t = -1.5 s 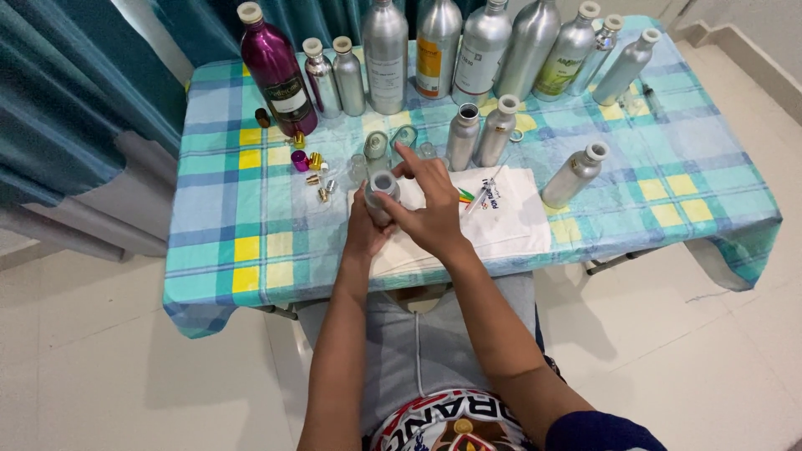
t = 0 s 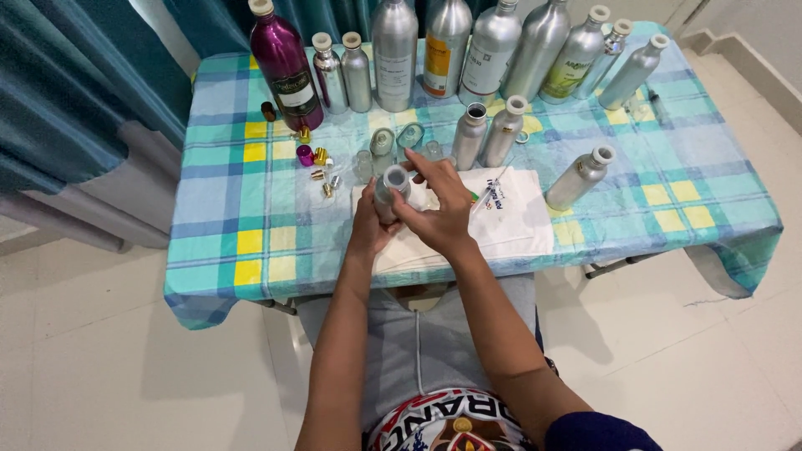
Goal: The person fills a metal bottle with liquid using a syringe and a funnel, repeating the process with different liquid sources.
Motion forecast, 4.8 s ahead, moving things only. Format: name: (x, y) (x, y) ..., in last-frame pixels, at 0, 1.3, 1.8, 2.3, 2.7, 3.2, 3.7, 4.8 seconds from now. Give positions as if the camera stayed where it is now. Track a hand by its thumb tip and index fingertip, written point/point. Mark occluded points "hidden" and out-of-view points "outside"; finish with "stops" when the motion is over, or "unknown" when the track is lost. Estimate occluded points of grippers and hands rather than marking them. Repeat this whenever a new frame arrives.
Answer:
white plastic bottle stopper: (396, 177) (419, 228) stops
clear syringe with long needle: (482, 200) (482, 200) (482, 200) (485, 196) (488, 194) (574, 139) (506, 118) (404, 155)
right hand: (392, 185)/(407, 149) (408, 229)/(413, 218) (456, 226)/(447, 215) (467, 228)/(454, 224) (470, 220)/(463, 217) (615, 126)/(617, 98) (548, 101)/(544, 69) (411, 146)/(403, 124)

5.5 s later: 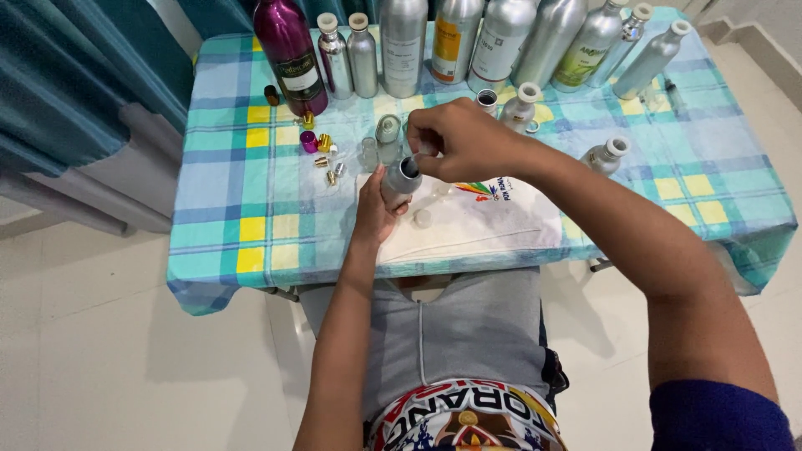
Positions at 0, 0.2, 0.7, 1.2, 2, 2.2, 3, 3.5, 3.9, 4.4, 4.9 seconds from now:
clear syringe with long needle: (417, 154) (419, 154) (427, 153) (431, 149) (439, 144) (441, 146) (523, 21) (507, 43) stops
right hand: (423, 159)/(417, 153) (423, 162)/(419, 158) (426, 157)/(425, 154) (430, 153)/(436, 144) (432, 159)/(461, 119) (436, 161)/(439, 144) outside/(523, 43) outside/(497, 56) outside/(500, 51) (506, 0)/(502, 48) (507, 7)/(504, 48)

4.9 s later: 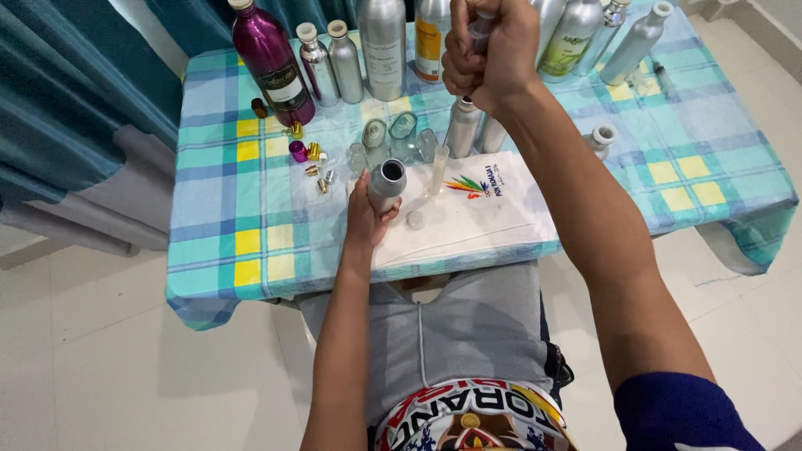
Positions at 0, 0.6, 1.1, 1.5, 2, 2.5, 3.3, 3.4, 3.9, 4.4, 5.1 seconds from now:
white plastic bottle stopper: (416, 219) (416, 219) (416, 219) (416, 219) (414, 208) (420, 192) (393, 174) (389, 170) (392, 180) (388, 177) (395, 180)
clear syringe with long needle: (477, 41) (531, 118) (464, 213) (476, 196) stops
right hand: (471, 6)/(472, 47) (539, 101)/(524, 121) (445, 217)/(452, 210) (439, 217)/(441, 215) (407, 230)/(411, 210) (410, 205)/(422, 204) (389, 184)/(391, 161) (374, 188)/(382, 148) (381, 188)/(391, 154) (390, 188)/(390, 160) (388, 193)/(403, 168)

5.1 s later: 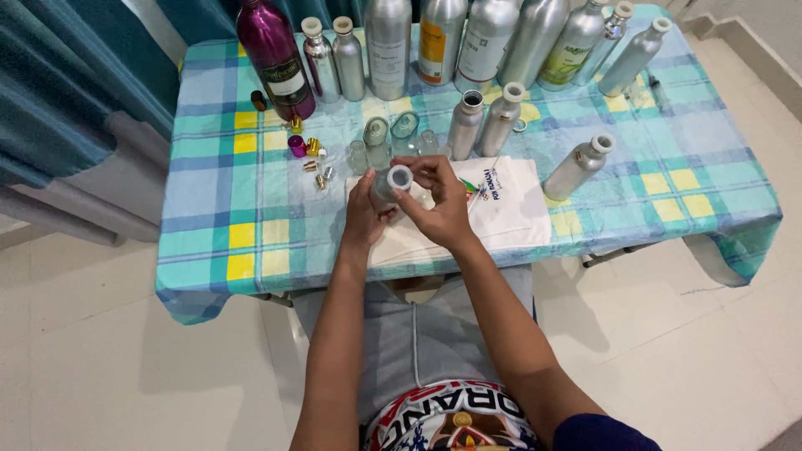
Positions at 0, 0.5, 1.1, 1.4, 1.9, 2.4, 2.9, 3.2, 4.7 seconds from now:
small aluminium bottle: (388, 190) (388, 190) (389, 191) (387, 190) (382, 193) (504, 106) (559, 112) (544, 129) (548, 123)
white plastic bottle stopper: (400, 178) (400, 178) (402, 179) (399, 178) (390, 182) (544, 43) hidden hidden (567, 92)
small aluminium bottle with brown mark: (500, 121) (500, 121) (500, 121) (500, 121) (500, 121) (500, 121) (500, 121) (500, 121) (389, 162)
left hand: (372, 167)/(383, 184) (373, 165)/(381, 181) (376, 166)/(387, 182) (374, 164)/(386, 182) (353, 167)/(384, 174) (359, 171)/(385, 174) (363, 170)/(386, 174) (367, 170)/(387, 174) (346, 168)/(377, 169)
right hand: (393, 191)/(408, 167) (399, 188)/(402, 162) (397, 187)/(398, 164) (395, 187)/(399, 163) (376, 192)/(385, 166) (520, 53)/(544, 27) (566, 88)/(581, 73) (563, 105)/(579, 98) (387, 146)/(375, 121)

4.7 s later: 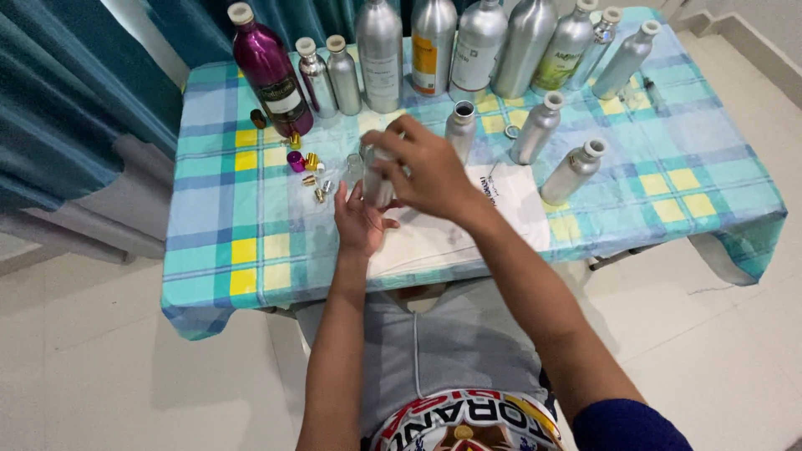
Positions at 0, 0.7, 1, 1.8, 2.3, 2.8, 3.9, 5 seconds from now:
small aluminium bottle with brown mark: (378, 175) (378, 199) stops
left hand: (342, 181)/(373, 180) (361, 181)/(382, 197) (361, 182)/(379, 196) (362, 178)/(379, 193) (365, 179)/(381, 197) (367, 177)/(383, 195) (368, 181)/(386, 196) (367, 180)/(380, 198)
right hand: (377, 160)/(363, 136) (375, 187)/(395, 176) (376, 195)/(386, 177) (384, 195)/(388, 162) (385, 198)/(384, 167) (387, 197)/(386, 162) (395, 199)/(385, 175) (457, 169)/(471, 137)

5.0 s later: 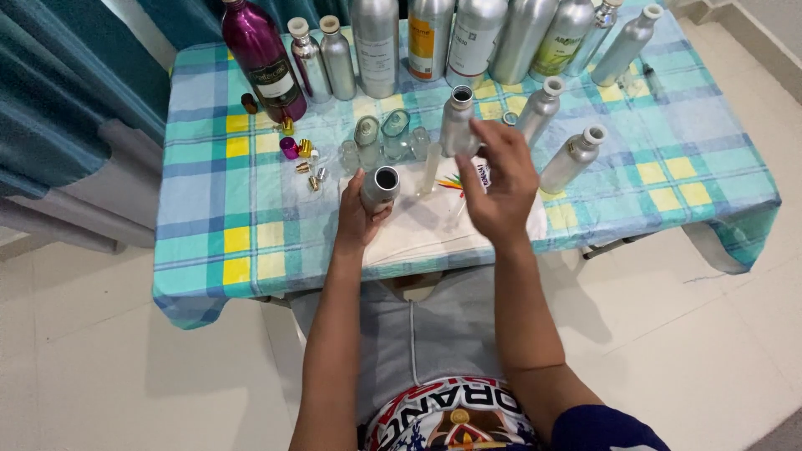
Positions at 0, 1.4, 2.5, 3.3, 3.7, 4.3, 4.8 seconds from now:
clear syringe with long needle: (456, 210) (509, 128) (386, 157) (386, 152) (384, 150) (391, 143) (395, 143)
right hand: (460, 154)/(475, 121) (500, 138)/(523, 108) (392, 157)/(388, 141) (404, 153)/(404, 145) (403, 154)/(413, 138) (408, 151)/(421, 124) (410, 152)/(429, 115)

